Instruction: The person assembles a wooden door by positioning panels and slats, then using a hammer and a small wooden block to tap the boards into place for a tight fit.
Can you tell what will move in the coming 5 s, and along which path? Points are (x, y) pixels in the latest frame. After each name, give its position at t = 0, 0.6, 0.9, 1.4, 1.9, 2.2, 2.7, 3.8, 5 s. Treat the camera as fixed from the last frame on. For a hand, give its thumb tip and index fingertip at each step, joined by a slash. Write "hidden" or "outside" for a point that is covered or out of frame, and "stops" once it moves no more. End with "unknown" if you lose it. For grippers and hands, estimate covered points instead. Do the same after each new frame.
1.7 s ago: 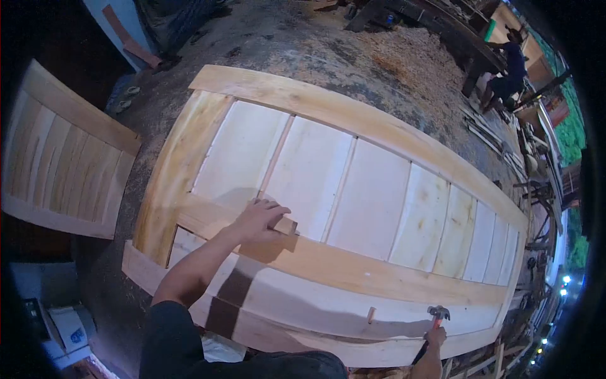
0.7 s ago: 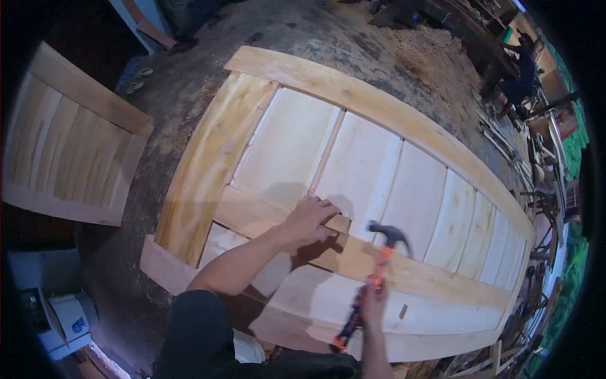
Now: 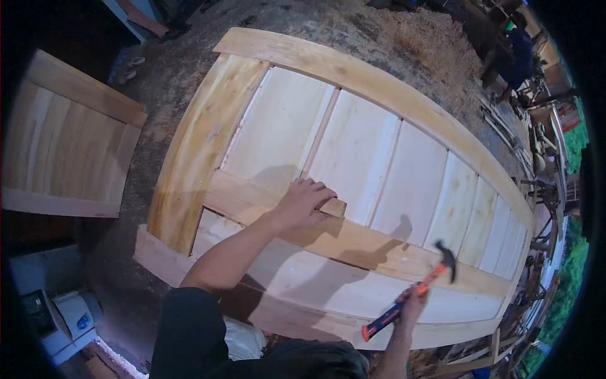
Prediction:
claw hammer with orange and dark handle: (431, 278) (439, 281) (451, 299) (462, 286) (438, 296) (427, 299) (428, 298) (354, 236) (472, 293)
small wooden block: (329, 206) (345, 209) (404, 235) (402, 236) (403, 236) (408, 250) (313, 276) (314, 273) (451, 253)
left hand: (327, 219)/(332, 197) (344, 224)/(348, 200) (401, 247)/(407, 230) (399, 247)/(405, 229) (398, 245)/(404, 231) (404, 257)/(410, 244) (310, 288)/(314, 266) (312, 283)/(312, 265) (447, 262)/(451, 247)
right hand: (412, 285)/(417, 285) (419, 290)/(428, 285) (436, 305)/(441, 301) (452, 290)/(451, 287) (423, 305)/(427, 303) (411, 303)/(415, 302) (415, 300)/(416, 301) (355, 253)/(359, 246) (458, 298)/(458, 299)

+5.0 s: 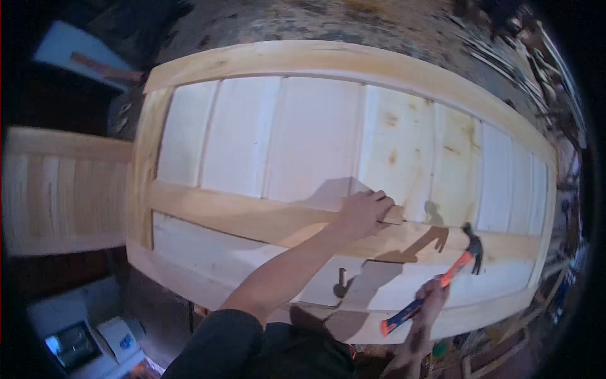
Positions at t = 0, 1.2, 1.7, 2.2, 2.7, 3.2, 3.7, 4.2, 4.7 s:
claw hammer with orange and dark handle: (454, 269) (436, 262) (527, 261) (532, 271) (460, 271) (515, 287) (521, 256) (547, 260) (502, 269)
small wooden block: (390, 213) (445, 227) (458, 224) (458, 225) (460, 224) (499, 229) (504, 231) (501, 231) (507, 239)
left hand: (386, 228)/(389, 205) (443, 239)/(447, 218) (456, 236)/(457, 216) (456, 237)/(458, 219) (457, 236)/(457, 220) (497, 242)/(498, 226) (502, 240)/(503, 225) (497, 241)/(499, 224) (502, 244)/(506, 233)
right hand: (431, 278)/(432, 279) (421, 277)/(426, 270) (515, 263)/(516, 267) (522, 269)/(518, 273) (447, 287)/(451, 282) (504, 299)/(506, 293) (512, 267)/(514, 263) (537, 269)/(538, 267) (492, 282)/(495, 279)

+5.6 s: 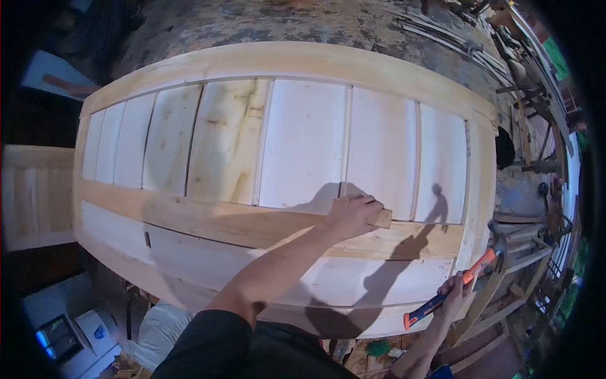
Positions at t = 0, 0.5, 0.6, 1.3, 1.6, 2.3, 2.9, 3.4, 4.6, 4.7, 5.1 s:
claw hammer with orange and dark handle: (476, 268) (475, 271) (411, 258) (503, 284) (414, 263) (460, 266) (387, 262) (494, 289) (398, 281) stops
small wooden block: (379, 217) (380, 218) (381, 214) (381, 217) (380, 216) (374, 214) (372, 214) (373, 215) (274, 294) (258, 294) (258, 294)
left hand: (376, 229)/(380, 208) (373, 229)/(377, 209) (373, 231)/(379, 212) (371, 223)/(373, 211) (368, 227)/(371, 212) (377, 224)/(380, 202) (377, 224)/(382, 205) (375, 226)/(379, 205) (271, 301)/(269, 279) (253, 270)/(247, 250) (209, 197)/(195, 179)
right hand: (456, 275)/(459, 273) (463, 269)/(465, 268) (402, 277)/(407, 271) (485, 280)/(484, 278) (398, 284)/(405, 276) (441, 275)/(444, 270) (413, 277)/(419, 270) (480, 283)/(478, 289) (328, 266)/(350, 248) (324, 262)/(349, 246) (324, 260)/(346, 244)

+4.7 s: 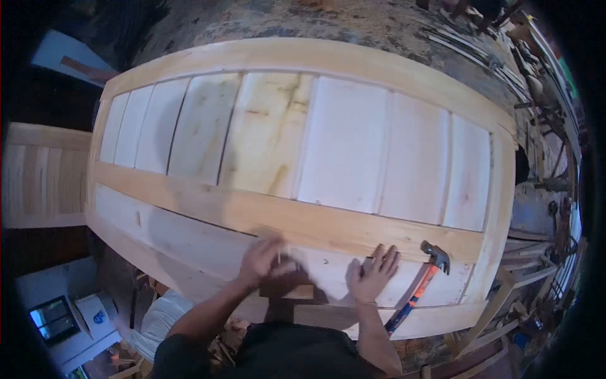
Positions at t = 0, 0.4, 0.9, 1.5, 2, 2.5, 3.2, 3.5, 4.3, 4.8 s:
claw hammer with orange and dark handle: (423, 284) (423, 284) (423, 284) (428, 285) (423, 283) (381, 265) (129, 160) (98, 157) (70, 161) (147, 145)
small wooden block: (287, 291) (287, 291) (287, 291) (281, 278) (279, 271) (191, 170) (203, 173) stops
left hand: (287, 266)/(283, 245) (245, 188)/(230, 168) (254, 209)/(245, 209) (276, 272)/(277, 252) (267, 291)/(271, 275) (186, 172)/(186, 165) (189, 170)/(191, 171) (188, 169)/(187, 172) stops
right hand: (357, 262)/(384, 246) (357, 259)/(381, 244) (356, 258)/(378, 243) (416, 288)/(428, 294) (411, 288)/(418, 295) (366, 284)/(378, 278) (136, 150)/(140, 149) (110, 151)/(109, 148) (71, 162)/(76, 151) (160, 171)/(164, 155)

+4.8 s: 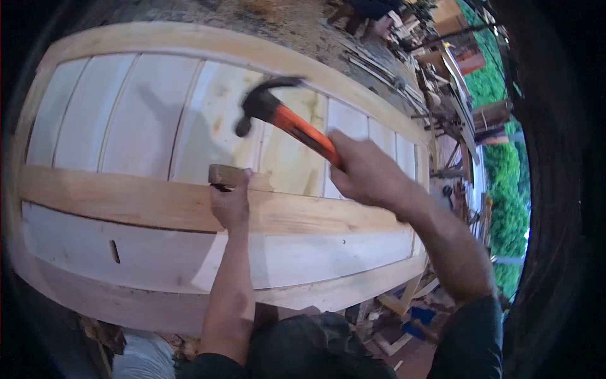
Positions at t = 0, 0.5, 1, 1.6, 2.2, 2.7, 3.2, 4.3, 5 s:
claw hammer with orange and dark handle: (305, 133) (381, 283) (382, 280) (436, 231) (451, 227) (440, 234) (409, 253) (448, 232) (452, 217)
small wooden block: (235, 177) (259, 201) (378, 227) (422, 203) (416, 201) (414, 201) (388, 199) (433, 201) (432, 200)
left hand: (248, 173)/(223, 177) (278, 197)/(247, 188) (382, 235)/(375, 220) (415, 208)/(418, 197) (409, 209)/(410, 197) (410, 210)/(410, 198) (394, 205)/(396, 193) (432, 208)/(437, 197) (434, 209)/(436, 200)
right hand: (337, 167)/(332, 150) (376, 299)/(373, 292) (375, 296)/(370, 291) (427, 242)/(426, 240) (437, 233)/(436, 233) (431, 244)/(432, 244) (402, 267)/(401, 261) (439, 241)/(438, 239) (443, 228)/(446, 223)

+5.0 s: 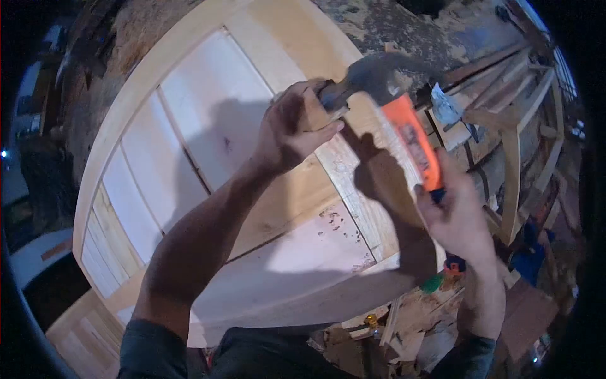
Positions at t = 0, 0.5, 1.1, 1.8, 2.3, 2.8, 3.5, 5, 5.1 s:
claw hammer with orange and dark handle: (415, 144) (424, 152) (396, 239) (398, 233) (407, 218) (317, 265) (186, 340) (157, 328) (157, 328)
small wooden block: (315, 107) (313, 108) (247, 251) (240, 263) (222, 305) (210, 335) hidden hidden hidden
small thin wood strip: (133, 317) (133, 317) (133, 317) (133, 317) (133, 317) (133, 317) (133, 317) (136, 327) (142, 335)
left hand: (343, 129)/(330, 91) (339, 128)/(324, 89) (248, 264)/(244, 239) (232, 68)/(202, 51) (265, 290)/(253, 249) (209, 348)/(197, 334) outside/(243, 376) (188, 372)/(191, 373) (184, 371)/(187, 372)
right hand: (418, 187)/(432, 155) (421, 195)/(421, 171) (380, 251)/(390, 247) (378, 249)/(390, 246) (385, 251)/(392, 251) (288, 318)/(294, 314) (180, 365)/(173, 354) (138, 331)/(137, 328) (142, 340)/(142, 336)

